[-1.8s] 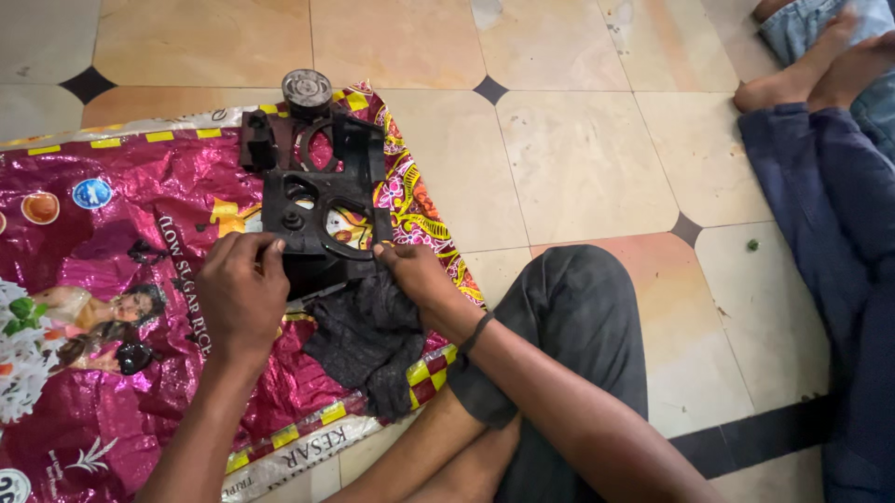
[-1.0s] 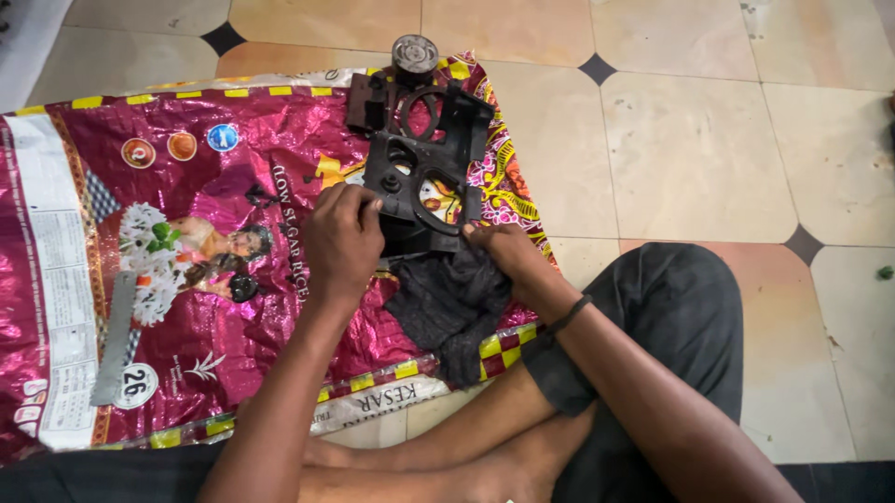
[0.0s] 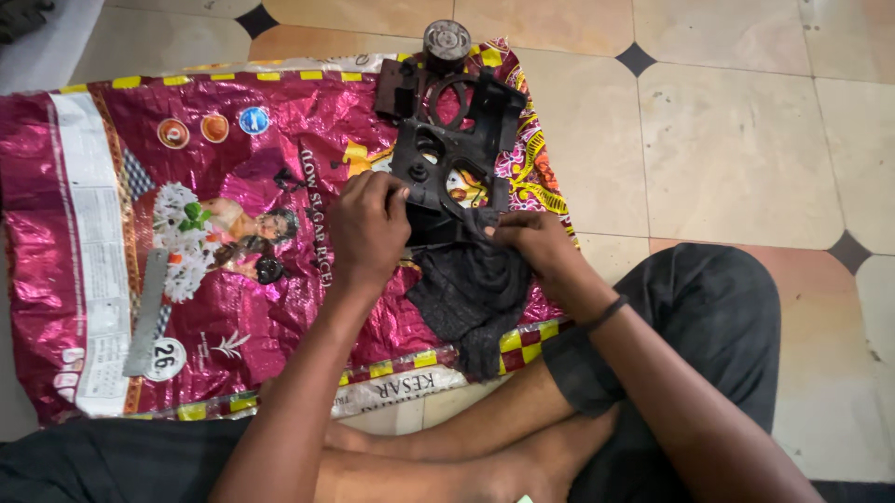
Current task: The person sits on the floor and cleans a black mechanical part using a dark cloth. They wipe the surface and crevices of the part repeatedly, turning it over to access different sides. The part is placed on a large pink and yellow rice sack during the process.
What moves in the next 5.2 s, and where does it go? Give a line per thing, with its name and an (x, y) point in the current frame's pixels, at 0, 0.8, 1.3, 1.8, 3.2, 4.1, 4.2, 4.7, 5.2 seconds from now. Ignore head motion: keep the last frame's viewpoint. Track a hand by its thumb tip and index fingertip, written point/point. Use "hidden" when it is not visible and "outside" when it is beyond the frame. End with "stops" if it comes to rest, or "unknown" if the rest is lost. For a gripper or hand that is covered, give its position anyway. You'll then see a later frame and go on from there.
black mechanical part: (453, 165) (464, 156) (458, 147) (452, 163) (442, 169) (437, 164) (433, 163) (431, 165) (441, 174)
dark cloth: (470, 291) (472, 286) (475, 281) (472, 284) (489, 285) (480, 295) (477, 294) (473, 296) (496, 277)
left hand: (402, 189)/(395, 189) (418, 181)/(411, 181) (410, 180)/(405, 180) (410, 186)/(401, 185) (394, 205)/(388, 200) (395, 210)/(386, 201) (395, 211)/(384, 200) (396, 213)/(385, 204) (361, 179)/(375, 183)
right hand: (489, 231)/(487, 226) (502, 229)/(497, 217) (500, 208)/(494, 210) (496, 208)/(491, 214) (539, 200)/(541, 200) (490, 232)/(483, 231) (489, 230)/(482, 227) (488, 224)/(484, 231) (551, 208)/(537, 194)

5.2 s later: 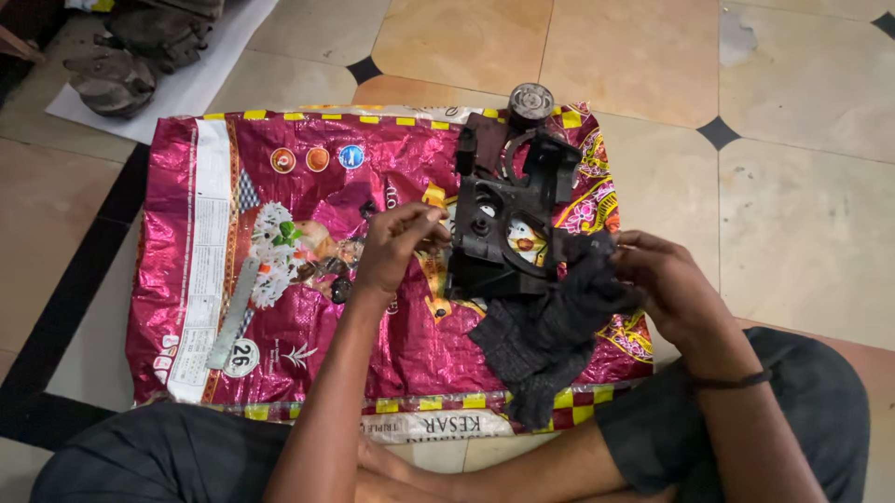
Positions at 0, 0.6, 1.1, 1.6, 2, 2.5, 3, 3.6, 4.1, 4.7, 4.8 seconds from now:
black mechanical part: (509, 217) (501, 212) (493, 214) (493, 215) (490, 221) (490, 217) (486, 216) (490, 221) stops
dark cloth: (552, 321) (518, 335) (514, 334) (534, 331) (520, 343) (533, 330) (527, 334) (520, 343) (523, 343) (525, 338) (513, 340)
left hand: (436, 214)/(448, 219) (450, 229)/(452, 222) (450, 234)/(446, 224) (445, 235)/(443, 240) (456, 237)/(455, 253) stops
right hand: (617, 259)/(604, 244) (533, 296)/(548, 256) (531, 296)/(553, 273) (572, 269)/(568, 261) (547, 293)/(542, 275) (588, 249)/(581, 244) (554, 268)/(554, 261) (545, 262)/(554, 271) (550, 284)/(543, 271) (565, 238)/(569, 244) (527, 272)/(535, 266)

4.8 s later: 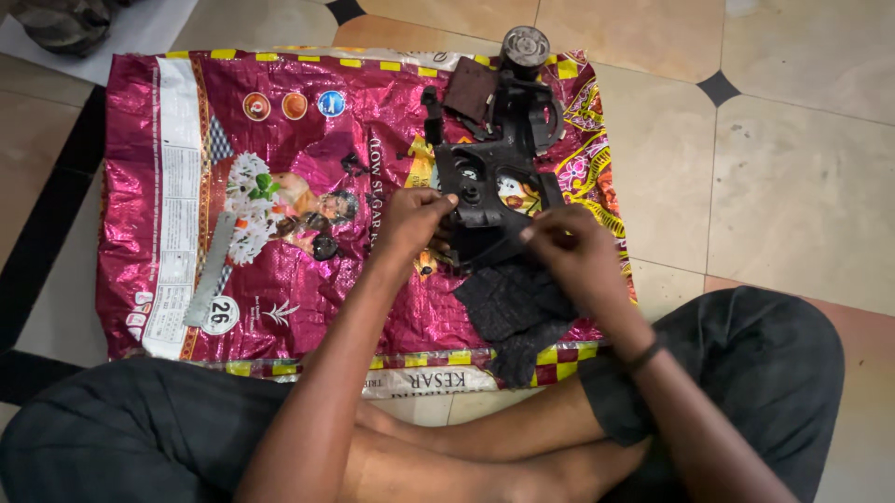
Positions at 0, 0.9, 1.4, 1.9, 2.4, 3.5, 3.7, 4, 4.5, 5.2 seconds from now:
dark cloth: (517, 302) (553, 287) (499, 318) (486, 309) (484, 310) (477, 310) (476, 309) (477, 306) (468, 311) (437, 314)
left hand: (455, 198)/(453, 215) (458, 199)/(457, 222) (493, 301)/(493, 289) (448, 195)/(442, 177) (455, 266)/(472, 237) (475, 226)/(473, 218) (467, 233)/(464, 227) (457, 251)/(469, 228) (427, 272)/(437, 267) (462, 243)/(457, 225)
right hand: (534, 232)/(543, 226) (619, 188)/(616, 193) (498, 294)/(477, 276) (489, 254)/(539, 177) (486, 244)/(526, 183) (486, 242)/(520, 188) (483, 239)/(520, 185) (485, 239)/(523, 183) (510, 232)/(554, 178) (462, 334)/(462, 327)

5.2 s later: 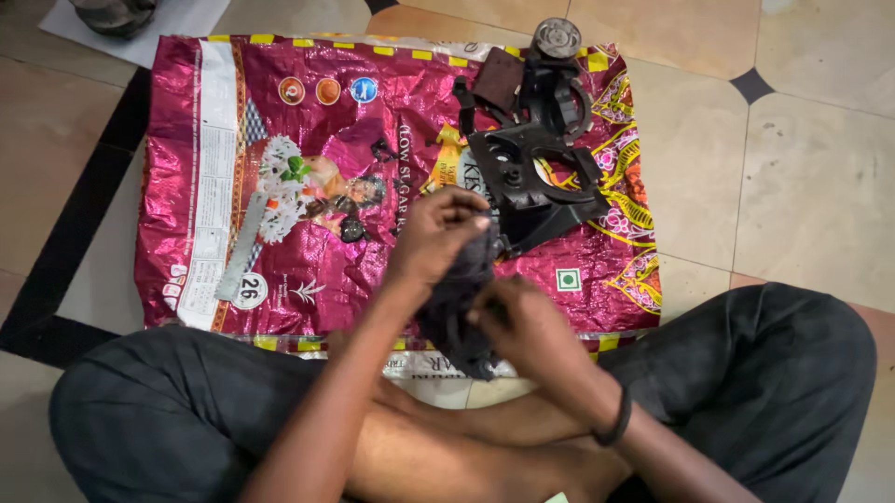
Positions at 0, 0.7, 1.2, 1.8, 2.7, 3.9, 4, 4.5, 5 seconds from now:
black mechanical part: (534, 170) (521, 152) (519, 145) (523, 144) (521, 146) stops
dark cloth: (459, 296) (491, 315) (507, 306) (506, 315) (504, 334) (498, 331) (503, 332) (504, 337) (496, 335)
left hand: (486, 226)/(482, 209) (498, 239)/(487, 225) (483, 240)/(482, 224) (491, 287)/(505, 275) (493, 287)/(507, 277) (506, 240)/(492, 243) (501, 238)/(487, 242) (490, 234)/(475, 232) (478, 243)/(471, 250)
right hand: (483, 317)/(483, 310) (532, 212)/(526, 199) (515, 213)/(519, 200) (516, 217)/(527, 218) (515, 217)/(521, 208) (509, 221)/(518, 213) (509, 220)/(518, 205) stops

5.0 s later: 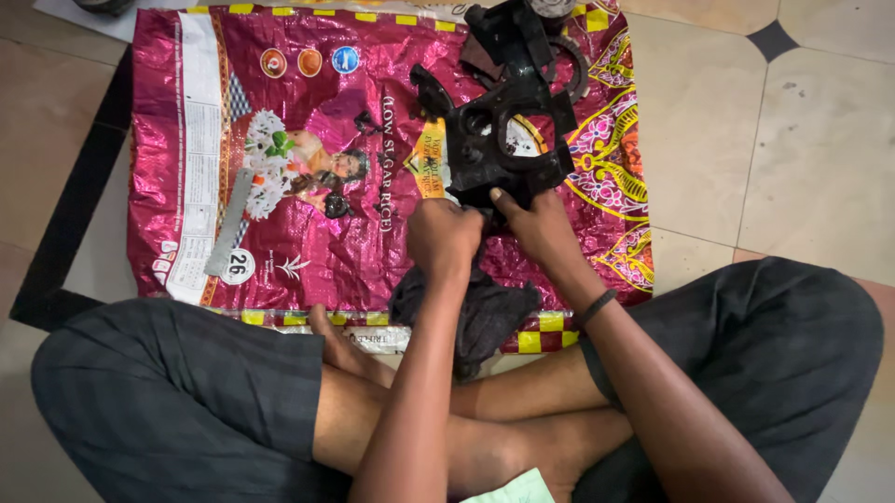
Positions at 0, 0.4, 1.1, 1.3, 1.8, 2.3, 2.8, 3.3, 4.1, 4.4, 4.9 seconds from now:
black mechanical part: (506, 117) (508, 120) (507, 119) (507, 119) (508, 117) (508, 118) (507, 113) (513, 116) (536, 117) stops
dark cloth: (484, 310) (480, 300) (484, 316) (474, 313) (486, 316) (480, 315) (482, 313) (484, 316) (456, 282) (471, 299) (472, 295)
left hand: (467, 217)/(461, 223) (437, 207)/(437, 207) (486, 249)/(487, 245) (460, 253)/(477, 241) (472, 258)/(477, 234) (464, 259)/(486, 232) (466, 256)/(482, 215) (482, 245)/(489, 223) (438, 161)/(447, 137) (497, 185)/(500, 162) (491, 198)/(510, 172)
right hand: (495, 195)/(505, 177) (497, 193)/(506, 177) (498, 193)/(508, 182) (499, 194)/(510, 184) (499, 193)/(511, 185) (498, 190)/(511, 188) (500, 190)/(513, 180) (503, 188)/(514, 179) (561, 153)/(547, 154) (547, 157)/(541, 160) (555, 154)/(554, 157)

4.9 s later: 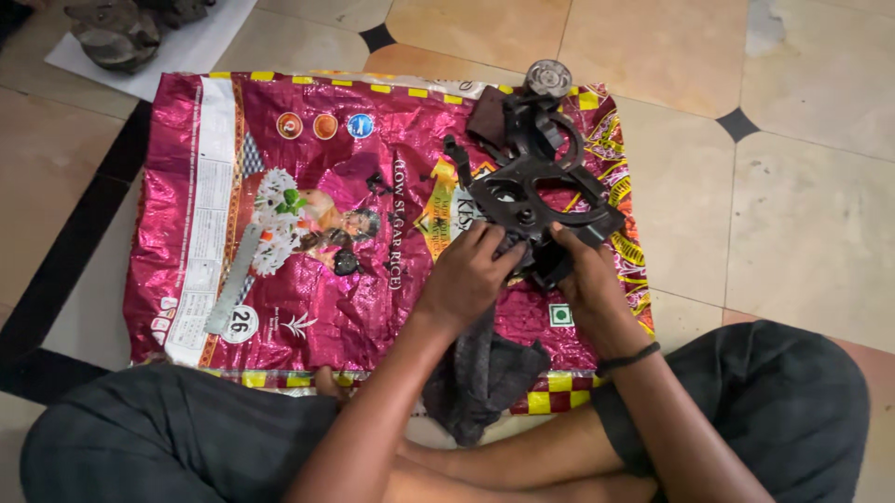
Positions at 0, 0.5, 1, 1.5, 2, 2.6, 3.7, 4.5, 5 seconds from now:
dark cloth: (484, 363) (481, 365) (491, 370) (492, 366) (485, 364) (486, 366) (497, 368) (501, 368) (468, 338)
left hand: (500, 268)/(518, 244) (487, 254)/(492, 219) (519, 285)/(530, 263) (515, 246)/(514, 229) (475, 274)/(476, 230) (473, 266)/(484, 209) (518, 291)/(539, 256) (483, 239)/(477, 236) (559, 280)/(549, 246)
right hand: (558, 228)/(556, 230) (558, 229)/(563, 223) (562, 230)/(563, 227) (560, 227)/(562, 223) (555, 230)/(560, 221) (564, 229)/(572, 229) (571, 223)/(571, 216) stops

